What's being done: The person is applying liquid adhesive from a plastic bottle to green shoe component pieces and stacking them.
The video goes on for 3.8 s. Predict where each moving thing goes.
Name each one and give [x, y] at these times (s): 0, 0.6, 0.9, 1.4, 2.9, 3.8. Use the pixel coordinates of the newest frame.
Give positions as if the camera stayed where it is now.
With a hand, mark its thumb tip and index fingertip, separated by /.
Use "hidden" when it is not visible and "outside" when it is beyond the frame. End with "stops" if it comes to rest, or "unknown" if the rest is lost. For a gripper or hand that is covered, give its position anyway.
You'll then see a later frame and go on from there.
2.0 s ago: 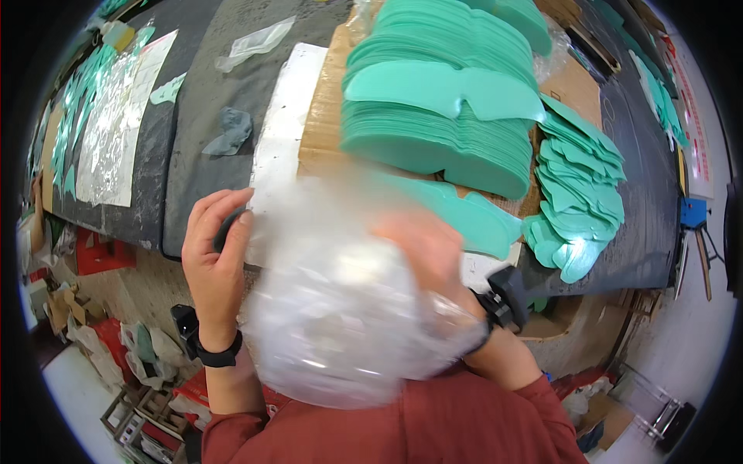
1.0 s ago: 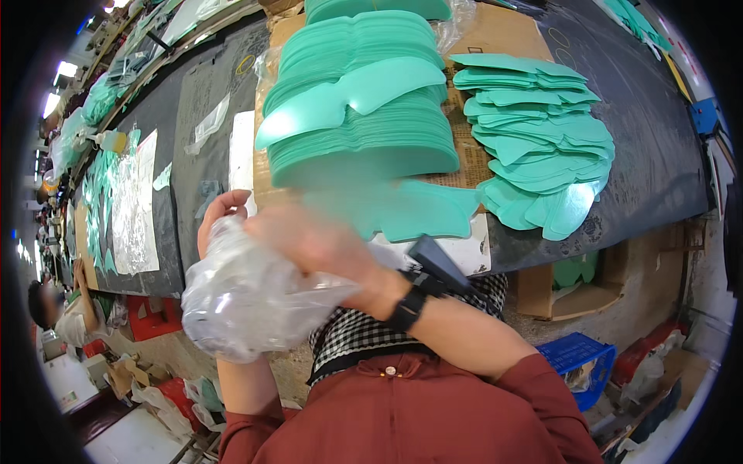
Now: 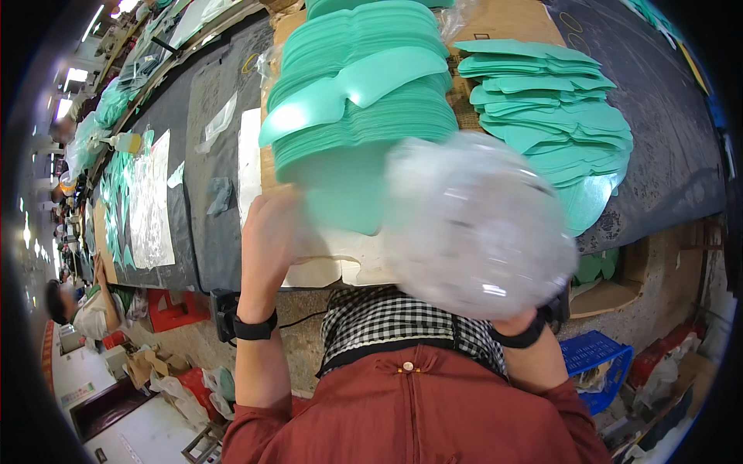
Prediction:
plastic-wrapped glue bottle: [478, 223] [296, 217] [536, 244] [427, 300] [396, 220] [434, 186]
left hand: [293, 220]/[296, 202] [267, 237]/[263, 213] [292, 210]/[301, 200] [302, 219]/[303, 196] [316, 235]/[327, 221] [266, 250]/[270, 237]
right hand: [435, 236]/[457, 178] [317, 214]/[314, 164] [489, 257]/[499, 207] [435, 268]/[431, 221] [366, 240]/[358, 183] [399, 203]/[396, 165]

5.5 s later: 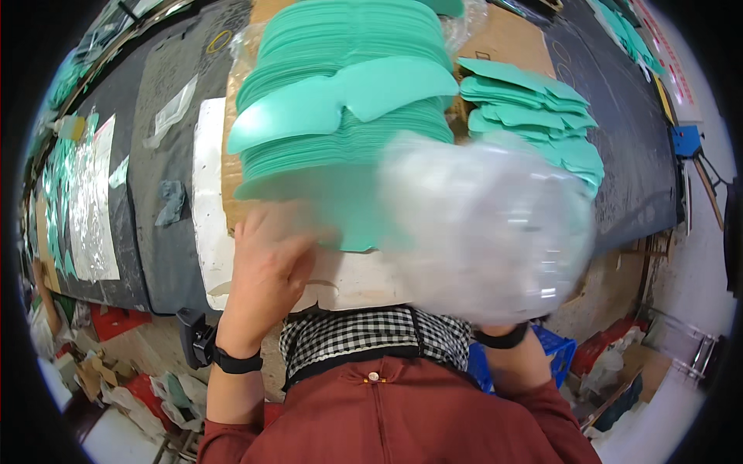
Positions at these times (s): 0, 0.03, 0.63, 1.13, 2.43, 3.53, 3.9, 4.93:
plastic-wrapped glue bottle: [485, 226] [468, 224] [470, 317] [412, 304] [436, 259] [274, 304] [481, 258] [268, 336]
green wing-shaped shoe piece: [341, 93] [341, 93] [341, 93] [341, 93] [345, 227] [358, 224] [358, 224] hidden
left hand: [305, 253]/[324, 233] [304, 252]/[322, 232] [226, 209]/[218, 182] [230, 159]/[216, 136] [294, 227]/[286, 214] [228, 258]/[225, 243] [242, 251]/[241, 238] [247, 255]/[237, 226]
right hand: [444, 245]/[447, 201] [427, 244]/[429, 198] [430, 281]/[429, 244] [409, 274]/[398, 234] [404, 237]/[407, 210] [284, 293]/[262, 247] [435, 281]/[438, 220] [303, 295]/[291, 239]

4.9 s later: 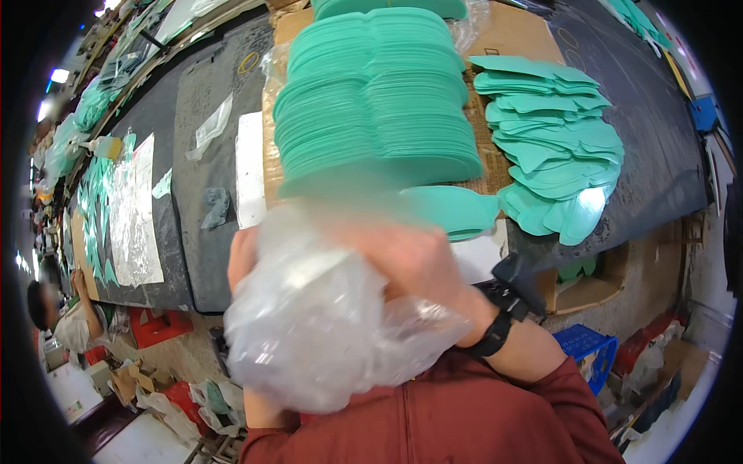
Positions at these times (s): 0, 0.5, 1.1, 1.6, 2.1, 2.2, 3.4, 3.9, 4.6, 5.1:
plastic-wrapped glue bottle: [311, 311] [463, 290] [539, 252] [397, 199] [360, 319] [436, 281] [503, 221] [397, 217] [489, 235] [485, 251]
left hand: [294, 244]/[284, 219] [324, 229]/[311, 207] [327, 225]/[316, 209] [317, 244]/[308, 211] [323, 246]/[316, 211] [318, 249]/[319, 218] [285, 249]/[295, 235] [268, 258]/[274, 247] [353, 250]/[371, 230] [348, 241]/[364, 223]
right hand: [346, 274]/[335, 220] [458, 270]/[468, 211] [513, 262]/[516, 212] [416, 224]/[430, 187] [396, 286]/[394, 233] [462, 278]/[456, 216] [453, 223]/[434, 205] [358, 217]/[348, 197] [437, 226]/[430, 200] [463, 231]/[456, 205]

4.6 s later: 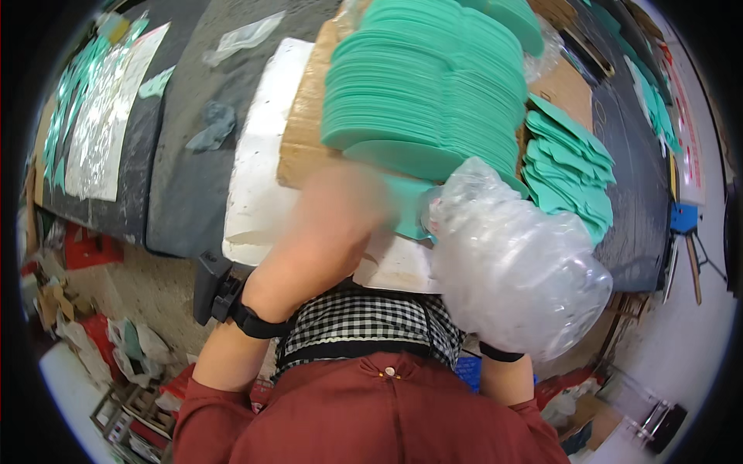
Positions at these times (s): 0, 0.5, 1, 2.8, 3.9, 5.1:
plastic-wrapped glue bottle: [513, 258] [500, 270] [489, 328] [491, 244] hidden hidden
green wing-shaped shoe piece: [435, 161] [435, 161] [435, 161] [388, 201] [423, 211] hidden
left hand: [355, 229]/[384, 214] [355, 219]/[380, 205] [342, 213]/[367, 200] [319, 215]/[339, 206] [318, 227]/[338, 207] [352, 228]/[370, 194]
right hand: [469, 234]/[463, 206] [488, 246]/[484, 219] [477, 286]/[473, 249] [448, 249]/[460, 198] unknown

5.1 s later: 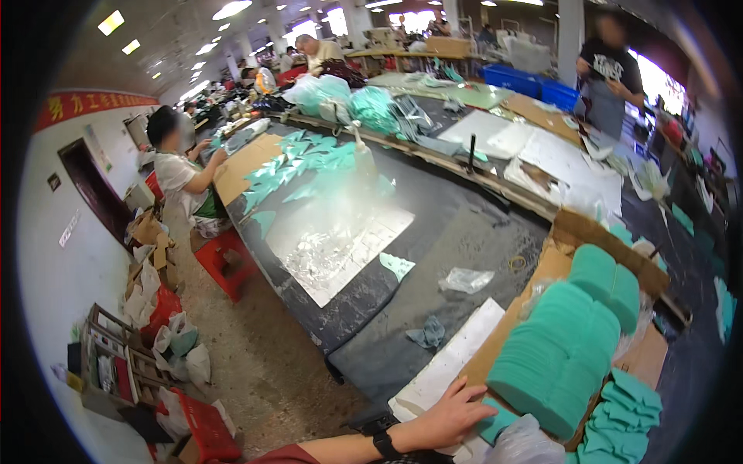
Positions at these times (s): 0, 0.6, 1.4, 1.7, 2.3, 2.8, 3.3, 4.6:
plastic-wrapped glue bottle: hidden [570, 447] [571, 455] [568, 457] [563, 448] outside outside [583, 428]
left hand: [471, 424]/[494, 409] [480, 418]/[501, 411] outside/[548, 422] outside/[540, 428] [514, 460]/[530, 424] outside/[543, 459] outside/[520, 432] [419, 405]/[426, 396]

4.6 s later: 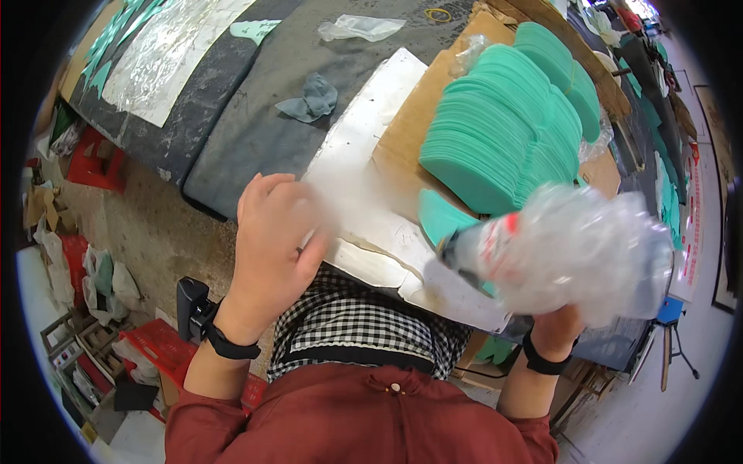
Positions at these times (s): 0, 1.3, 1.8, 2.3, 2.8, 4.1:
plastic-wrapped glue bottle: [563, 253] [559, 274] [565, 291] [543, 317] [553, 315] [575, 293]
left hand: [322, 228]/[328, 212] [426, 262]/[453, 249] [439, 251]/[457, 249] [421, 208]/[432, 197] [388, 229]/[418, 217] [380, 220]/[409, 215]
right hand: [540, 256]/[578, 230] [522, 288]/[542, 270] [531, 300]/[551, 285] [511, 313]/[540, 299] [531, 325]/[544, 310] [540, 304]/[578, 291]

